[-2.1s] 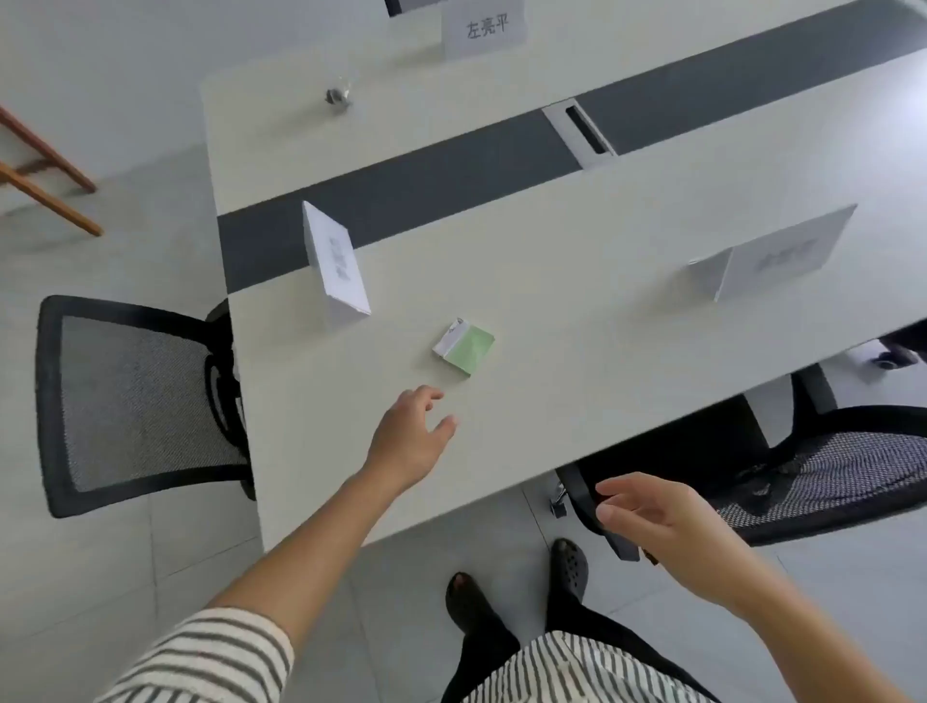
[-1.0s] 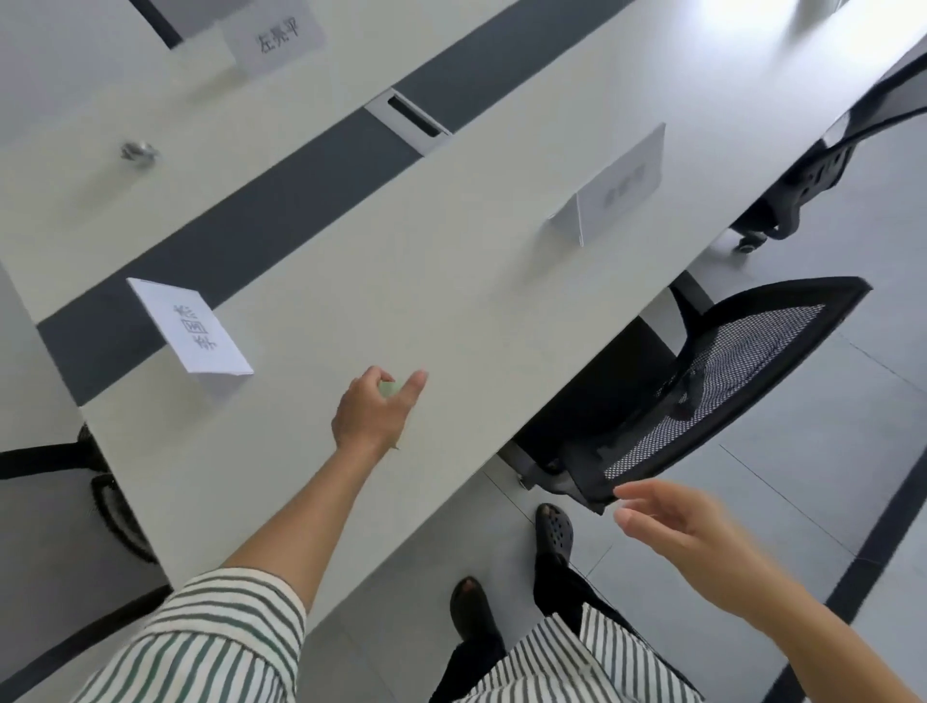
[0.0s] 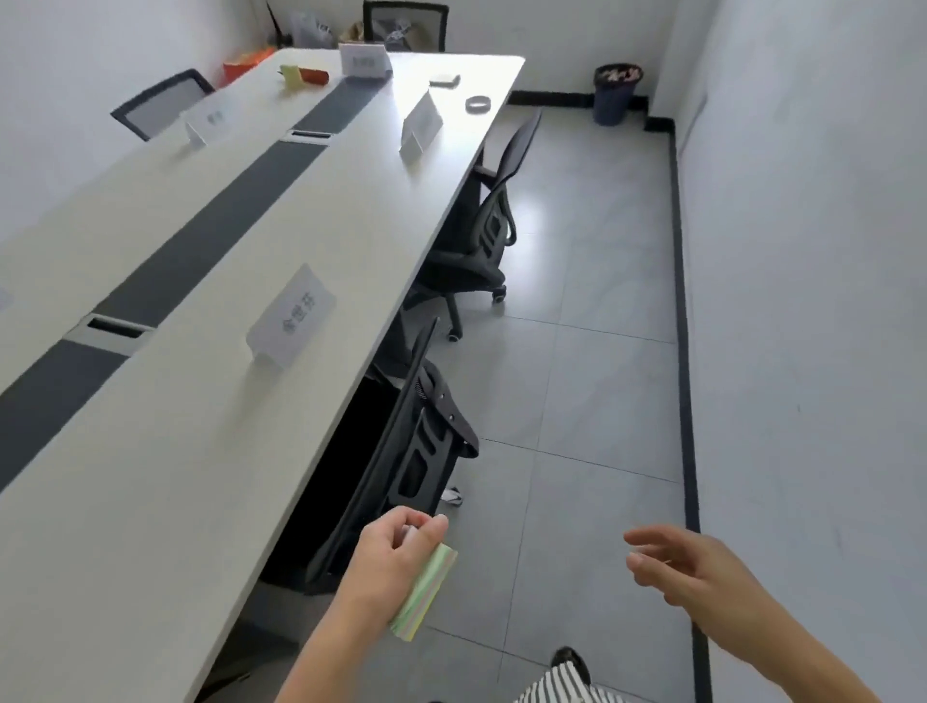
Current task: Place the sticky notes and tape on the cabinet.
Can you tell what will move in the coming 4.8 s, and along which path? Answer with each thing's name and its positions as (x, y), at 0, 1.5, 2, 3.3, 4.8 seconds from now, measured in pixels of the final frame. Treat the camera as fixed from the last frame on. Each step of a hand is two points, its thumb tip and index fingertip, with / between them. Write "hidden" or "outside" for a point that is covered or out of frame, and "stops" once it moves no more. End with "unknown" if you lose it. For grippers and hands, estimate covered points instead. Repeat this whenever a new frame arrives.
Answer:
green sticky note pack: (423, 590) (603, 81) (573, 31) (495, 38) (444, 60)
white tape roll: (478, 103) (478, 103) (478, 103) (478, 103) (493, 49)
left hand: (446, 517)/(439, 540) (602, 81)/(597, 99) (573, 32)/(571, 41) (476, 52)/(484, 59) (439, 69)/(433, 71)
right hand: (624, 566)/(618, 549) (683, 77)/(679, 78) (636, 24)/(634, 24) (483, 42)/(480, 50) (486, 42)/(483, 42)

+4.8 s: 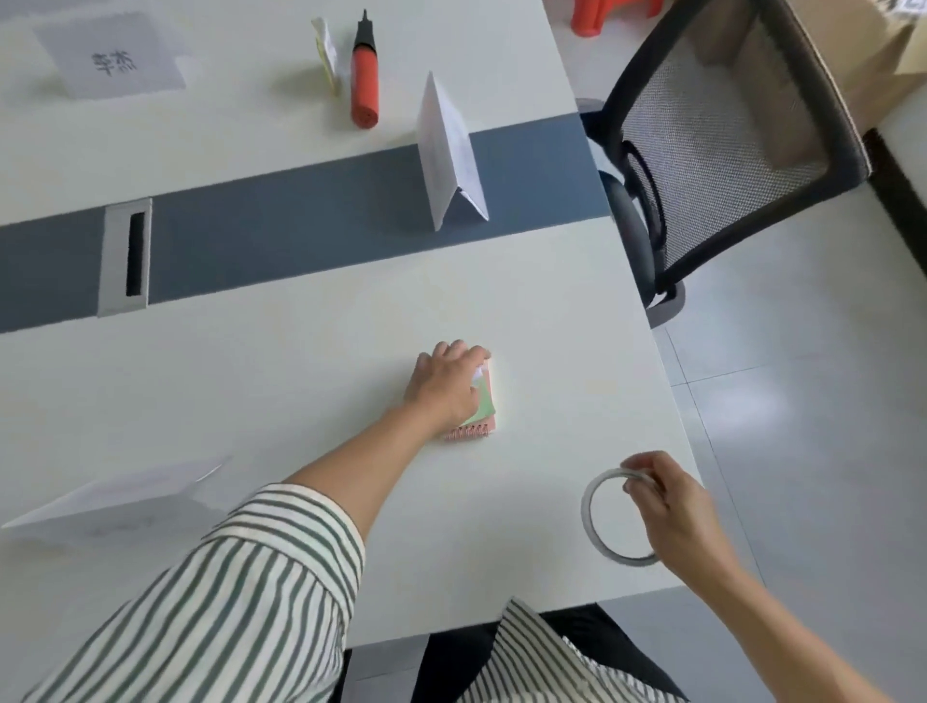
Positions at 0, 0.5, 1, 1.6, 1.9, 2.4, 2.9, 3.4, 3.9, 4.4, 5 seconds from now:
green sticky note pack: (477, 397) (477, 417) (471, 449) (360, 700) outside outside outside outside outside outside outside
pink sticky note pack: (472, 422) (472, 422) (472, 474) outside outside outside outside outside outside outside outside
white tape roll: (626, 516) (639, 497) (646, 490) (540, 542) outside outside outside outside outside outside outside
left hand: (467, 384)/(484, 354) (501, 414)/(469, 374) (488, 434)/(476, 399) (372, 587)/(370, 627) outside outside outside outside outside outside outside
right hand: (635, 483)/(622, 477) (647, 466)/(635, 455) (654, 459)/(636, 446) (500, 506)/(506, 523) outside outside outside outside outside outside outside

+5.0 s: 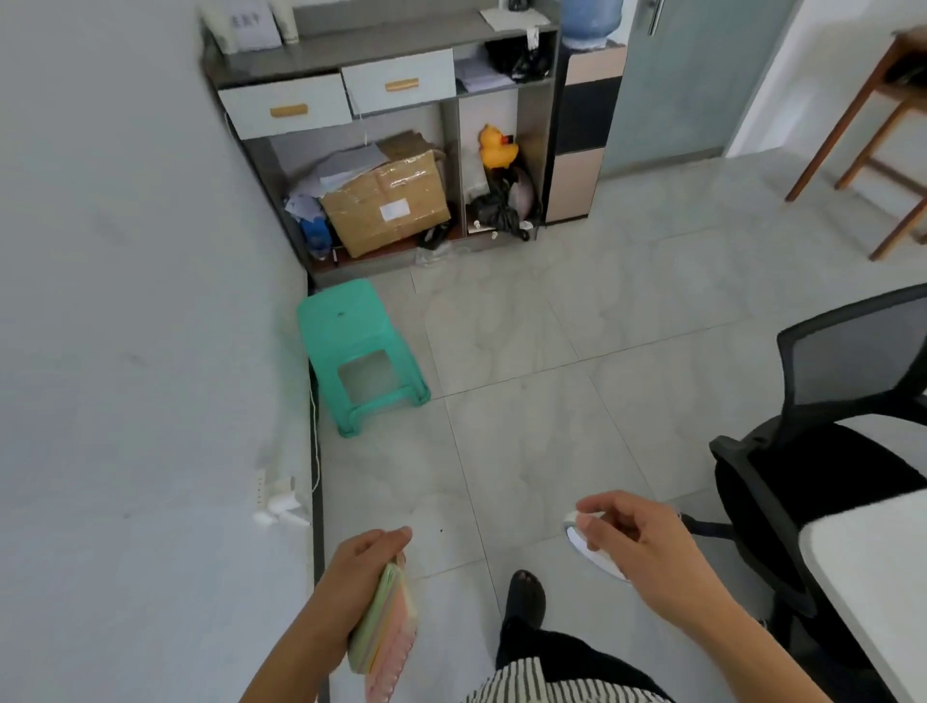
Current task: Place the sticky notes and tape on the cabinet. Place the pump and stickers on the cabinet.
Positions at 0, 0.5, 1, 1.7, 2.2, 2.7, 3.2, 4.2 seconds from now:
green sticky note pack: (374, 616) (365, 306) (367, 139) (345, 60) (335, 22) (348, 19) (344, 19) (340, 5)
pink sticky note pack: (392, 641) (378, 317) (374, 149) (353, 67) (338, 26) (348, 28) (349, 28) (342, 13)
white tape roll: (597, 545) (481, 213) (456, 97) (405, 12) outside outside (363, 7) (358, 3)
left hand: (417, 531)/(398, 563) (383, 291)/(381, 307) (387, 142)/(382, 150) (356, 64)/(350, 73) (340, 13)/(336, 21) (357, 21)/(351, 29) (352, 39)/(349, 43) (366, 27)/(367, 31)
right hand: (579, 518)/(573, 514) (487, 234)/(483, 232) (469, 127)/(465, 124) (412, 39)/(409, 35) (391, 17)/(389, 14) (393, 6)/(390, 7) (365, 30)/(371, 26) (386, 19)/(390, 25)

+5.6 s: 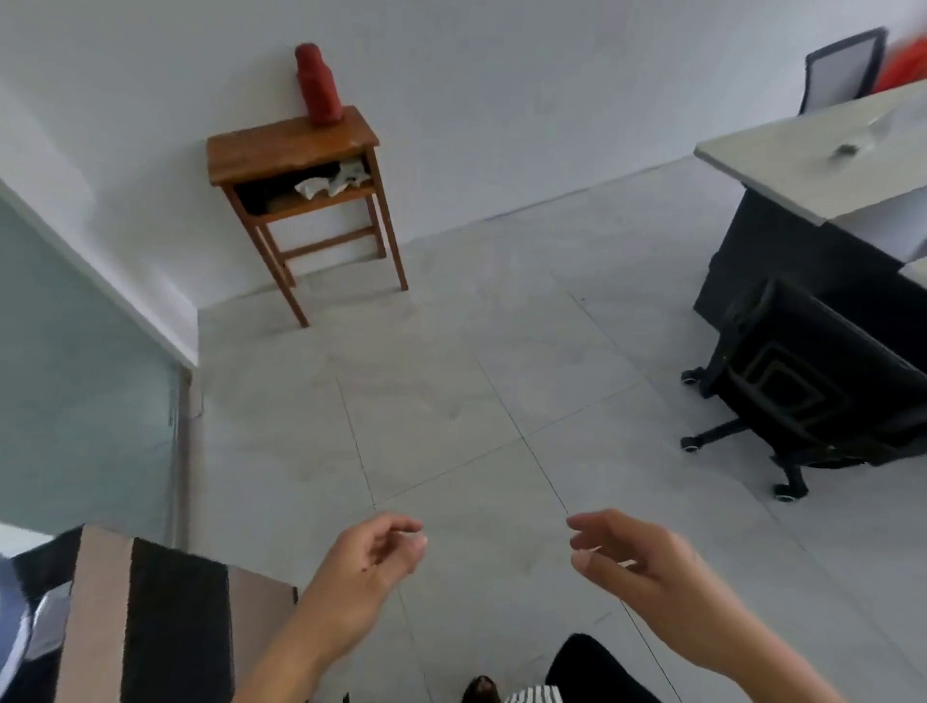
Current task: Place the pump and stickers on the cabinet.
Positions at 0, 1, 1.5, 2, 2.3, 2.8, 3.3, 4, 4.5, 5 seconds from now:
black tape roll in clear wrap: (849, 149) (849, 149) (849, 149) (849, 149) (849, 149) (849, 149) (849, 149) (849, 149) (860, 146) (832, 59)
left hand: (424, 543)/(425, 536) (449, 165)/(446, 180) (519, 96)/(519, 101) (579, 54)/(578, 61) (616, 38)/(617, 40) (707, 34)/(710, 37) (780, 38)/(781, 45) (845, 50)/(847, 58) (841, 49)/(840, 59) (814, 20)/(811, 33)
right hand: (572, 563)/(562, 534) (518, 163)/(519, 164) (562, 108)/(565, 110) (623, 57)/(625, 61) (650, 46)/(654, 49) (727, 57)/(732, 59) (798, 63)/(802, 72) (844, 137)/(870, 146) (859, 145)/(855, 151) (824, 56)/(821, 67)

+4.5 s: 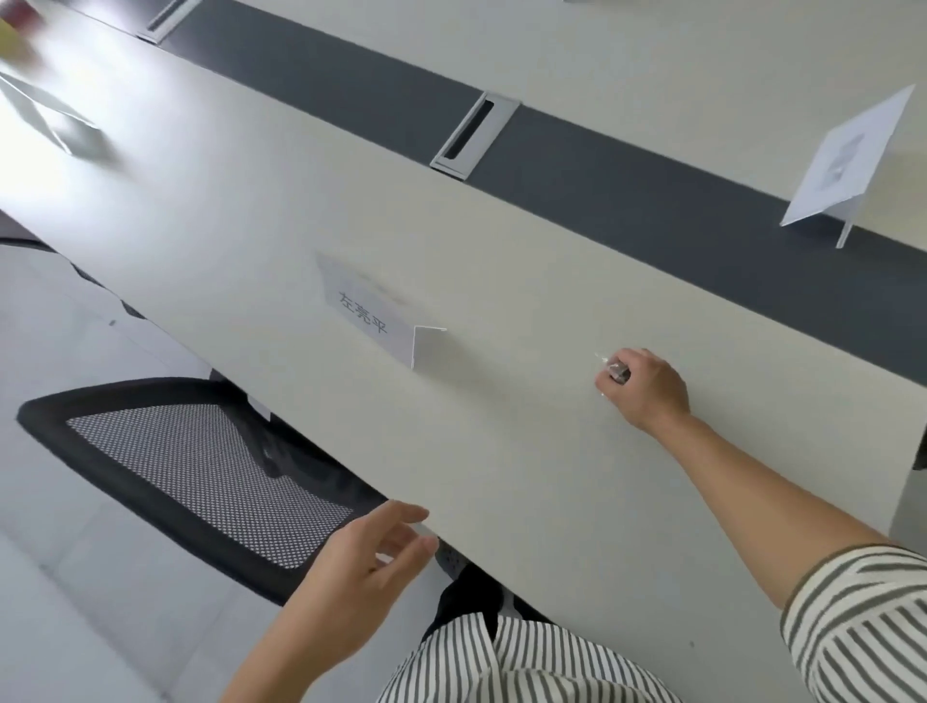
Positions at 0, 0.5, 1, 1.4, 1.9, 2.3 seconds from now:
black tape roll in clear wrap: (618, 373) (445, 533) outside outside outside outside
left hand: (434, 532)/(438, 513) outside/(285, 676) outside outside outside outside
right hand: (607, 376)/(615, 379) (409, 567)/(446, 552) outside outside outside outside

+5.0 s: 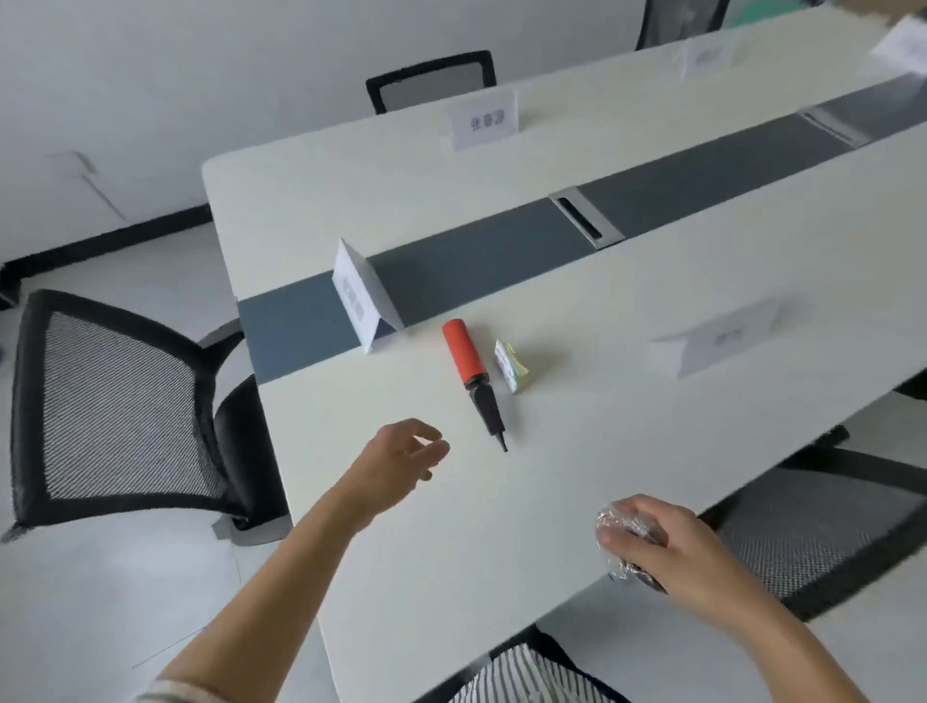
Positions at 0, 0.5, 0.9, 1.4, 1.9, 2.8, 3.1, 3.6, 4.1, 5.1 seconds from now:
black tape roll in clear wrap: (634, 545) (643, 472) (609, 416) (579, 413) (550, 410) outside outside outside outside outside
red and black hand pump: (474, 377) (475, 371) (428, 397) (391, 488) (354, 489) outside outside outside outside outside
yellow sticker pack with patterned back: (511, 365) (511, 365) (511, 365) (507, 365) (524, 377) outside outside outside outside outside
left hand: (442, 444)/(442, 444) (487, 355)/(459, 353) (451, 379)/(435, 376) (416, 448)/(398, 454) (391, 450)/(370, 452) outside outside outside outside outside
right hand: (594, 534)/(595, 521) (611, 464)/(613, 460) (585, 396)/(584, 395) (491, 362)/(519, 360) (519, 377)/(533, 398) outside outside outside outside outside

